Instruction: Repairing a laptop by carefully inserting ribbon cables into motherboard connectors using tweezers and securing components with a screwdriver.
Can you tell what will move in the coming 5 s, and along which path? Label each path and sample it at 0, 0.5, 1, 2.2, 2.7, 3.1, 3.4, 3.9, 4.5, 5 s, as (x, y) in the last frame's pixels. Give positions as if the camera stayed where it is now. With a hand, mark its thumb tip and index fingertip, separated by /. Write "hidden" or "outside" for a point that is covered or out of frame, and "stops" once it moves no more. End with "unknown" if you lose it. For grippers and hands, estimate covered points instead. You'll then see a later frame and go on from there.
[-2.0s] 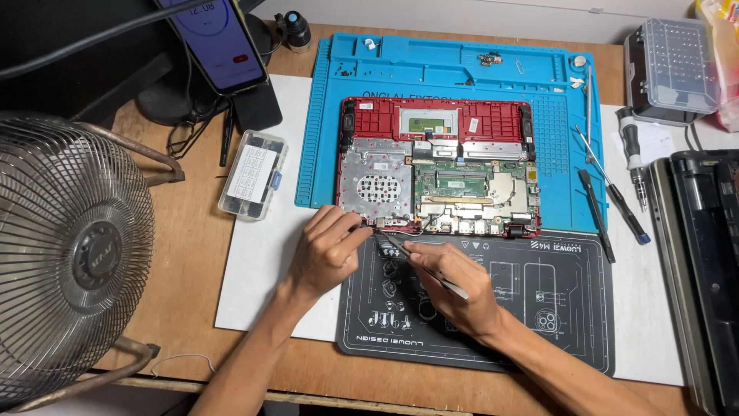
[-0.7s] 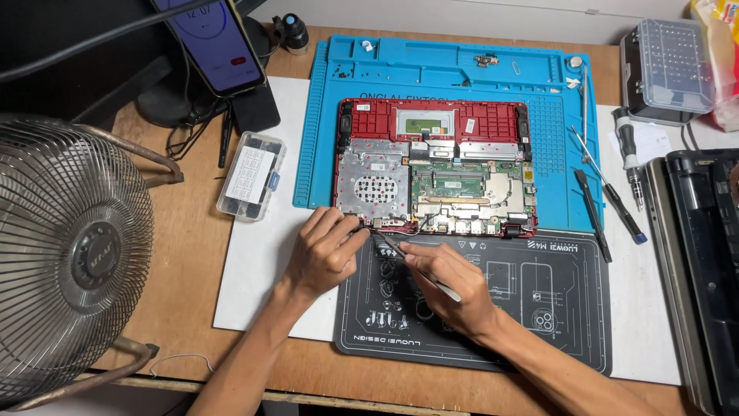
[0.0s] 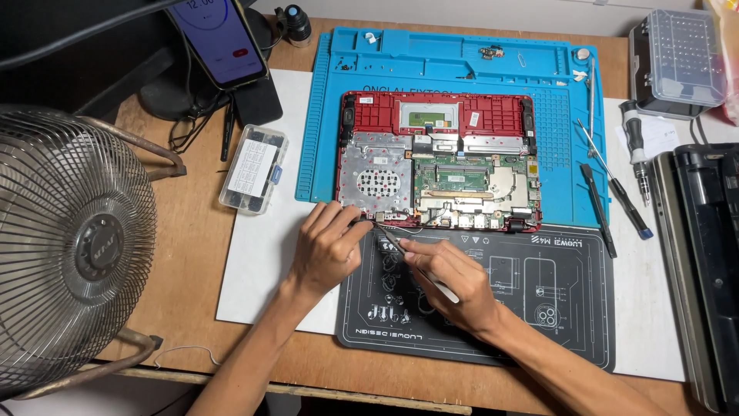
metal tweezers: (419, 263) (421, 260) (419, 260) (413, 229) (406, 226) (408, 220) (402, 223) (399, 217) (402, 209) (425, 252)
left hand: (341, 223)/(368, 229) (342, 223)/(368, 229) (348, 223)/(370, 226) (366, 224)/(367, 218) stops
right hand: (407, 260)/(401, 262) (411, 253)/(407, 258) (409, 255)/(405, 260) (404, 235)/(402, 233) (397, 230)/(397, 226) (398, 227)/(396, 220) (397, 227)/(392, 223) (393, 222)/(390, 219) (396, 213)/(391, 210) (413, 249)/(413, 245)

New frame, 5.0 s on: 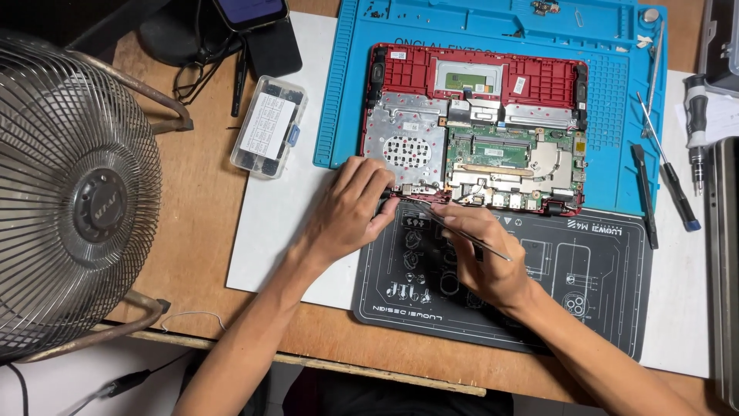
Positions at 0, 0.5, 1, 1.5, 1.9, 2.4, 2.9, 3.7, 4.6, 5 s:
metal tweezers: (457, 231) (465, 236) (466, 232) (453, 229) (450, 217) (438, 199) (473, 230) (506, 241) (517, 237) (510, 237)
left hand: (392, 192)/(389, 189) (391, 192)/(390, 189) (393, 192)/(388, 194) (393, 196)/(392, 188) (393, 195)/(392, 189) (394, 195)/(390, 189) (397, 195)/(402, 183) (400, 197)/(407, 191) (404, 200)/(406, 185) (410, 207)/(407, 206)
right hand: (443, 227)/(445, 222) (446, 226)/(446, 224) (444, 224)/(443, 220) (431, 222)/(432, 217) (434, 210)/(433, 210) (430, 200)/(425, 199) (445, 220)/(443, 220) (484, 233)/(488, 229) (492, 230)/(498, 224) (485, 230)/(491, 224)

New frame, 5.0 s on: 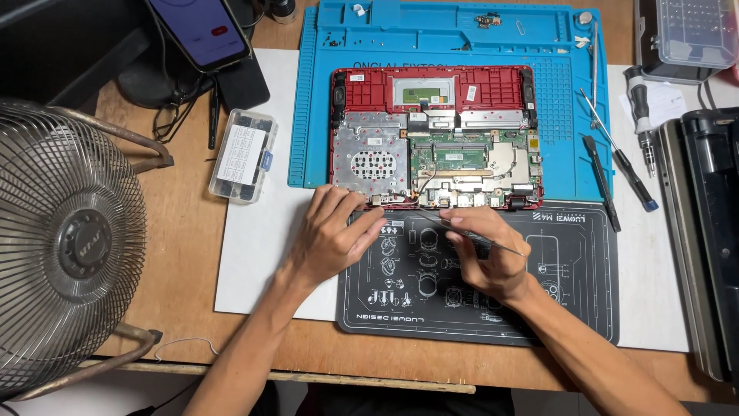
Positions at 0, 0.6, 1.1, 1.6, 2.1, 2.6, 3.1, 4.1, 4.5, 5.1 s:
metal tweezers: (471, 235) (448, 235) (449, 236) (449, 236) (487, 240) (433, 222) (442, 194) (439, 225) (423, 254) (418, 246)
right hand: (448, 230)/(451, 224) (426, 226)/(422, 228) (428, 227)/(424, 227) (428, 228)/(424, 228) (487, 248)/(474, 237) (435, 209)/(434, 202) (451, 166)/(439, 153) (437, 187)/(423, 178) (414, 213)/(402, 206) (412, 210)/(402, 211)

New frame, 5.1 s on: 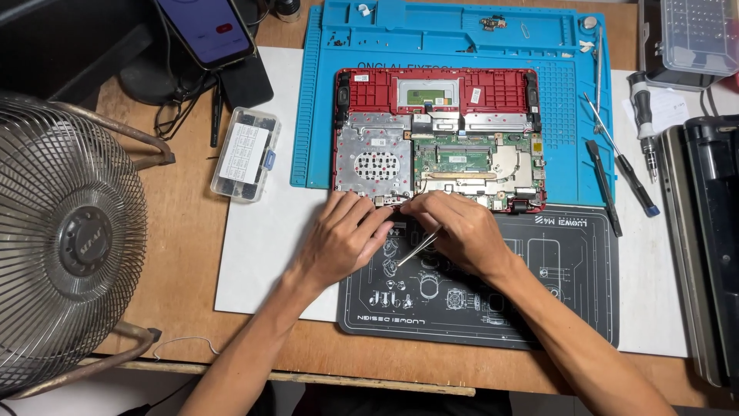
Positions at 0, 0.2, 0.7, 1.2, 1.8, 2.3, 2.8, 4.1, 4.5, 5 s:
metal tweezers: (420, 247) (417, 248) (418, 247) (415, 250) (414, 250) (418, 250) (459, 252) (447, 232) (441, 249) (440, 250)
left hand: (388, 221)/(386, 215) (388, 220)/(386, 215) (390, 221)/(386, 215) (371, 223)/(380, 218) (375, 228)/(392, 208) (379, 227)/(393, 210) (383, 228)/(404, 206) (387, 230)/(408, 210) stops
right hand: (415, 210)/(405, 212) (409, 214)/(401, 214) (411, 211)/(404, 209) (415, 212)/(410, 213) (415, 212)/(409, 214) (414, 212)/(411, 214) (431, 203)/(425, 207) (442, 198)/(436, 181) (442, 204)/(431, 203) (432, 201)/(423, 205)

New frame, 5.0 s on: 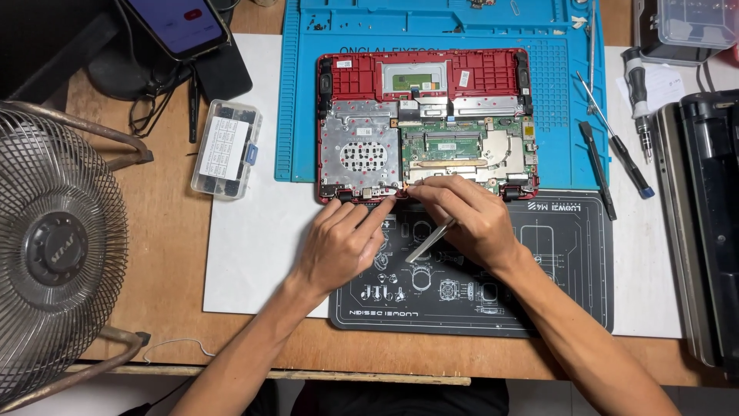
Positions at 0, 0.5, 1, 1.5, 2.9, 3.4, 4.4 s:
metal tweezers: (430, 242) (423, 248) (425, 244) (427, 245) (396, 249) stops
left hand: (374, 221)/(396, 202) (377, 220)/(396, 204) (377, 220)/(400, 198) (374, 219)/(395, 201) (379, 212)/(395, 187) (363, 200)/(369, 181) (369, 199)/(363, 189)
right hand: (420, 191)/(411, 195) (413, 202)/(403, 195) (415, 207)/(409, 212) (418, 208)/(415, 214) (411, 214)/(401, 210) (409, 215)/(402, 218) (411, 216)/(404, 218)

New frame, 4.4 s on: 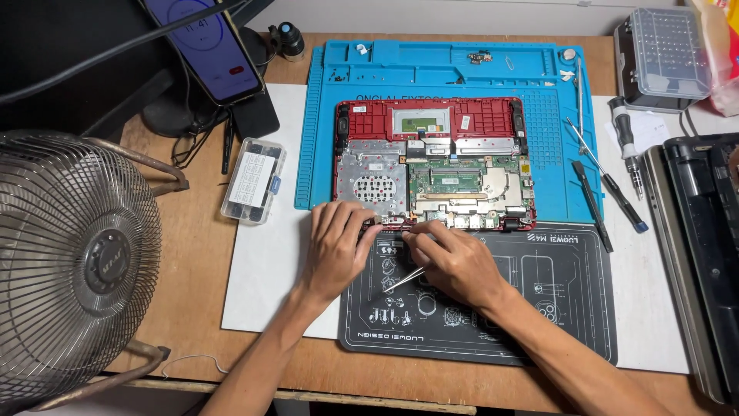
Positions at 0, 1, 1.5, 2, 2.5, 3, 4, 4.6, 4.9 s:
metal tweezers: (405, 280) (411, 273) (422, 278) (421, 274) (429, 269) (440, 269) (444, 266) (448, 260) (446, 270)
left hand: (380, 226)/(375, 217) (392, 238)/(405, 216) (391, 238)/(407, 217) (394, 239)/(411, 226) (394, 234)/(403, 224) (402, 223)/(403, 224) (409, 215)/(404, 219) (399, 207)/(408, 188) (394, 219)/(410, 211)
right hand: (418, 243)/(412, 245) (421, 237)/(401, 230) (418, 235)/(412, 232) (423, 228)/(409, 223) (443, 235)/(425, 222) (455, 235)/(428, 226) (464, 235)/(432, 228) (437, 229)/(430, 207) (423, 239)/(417, 220)

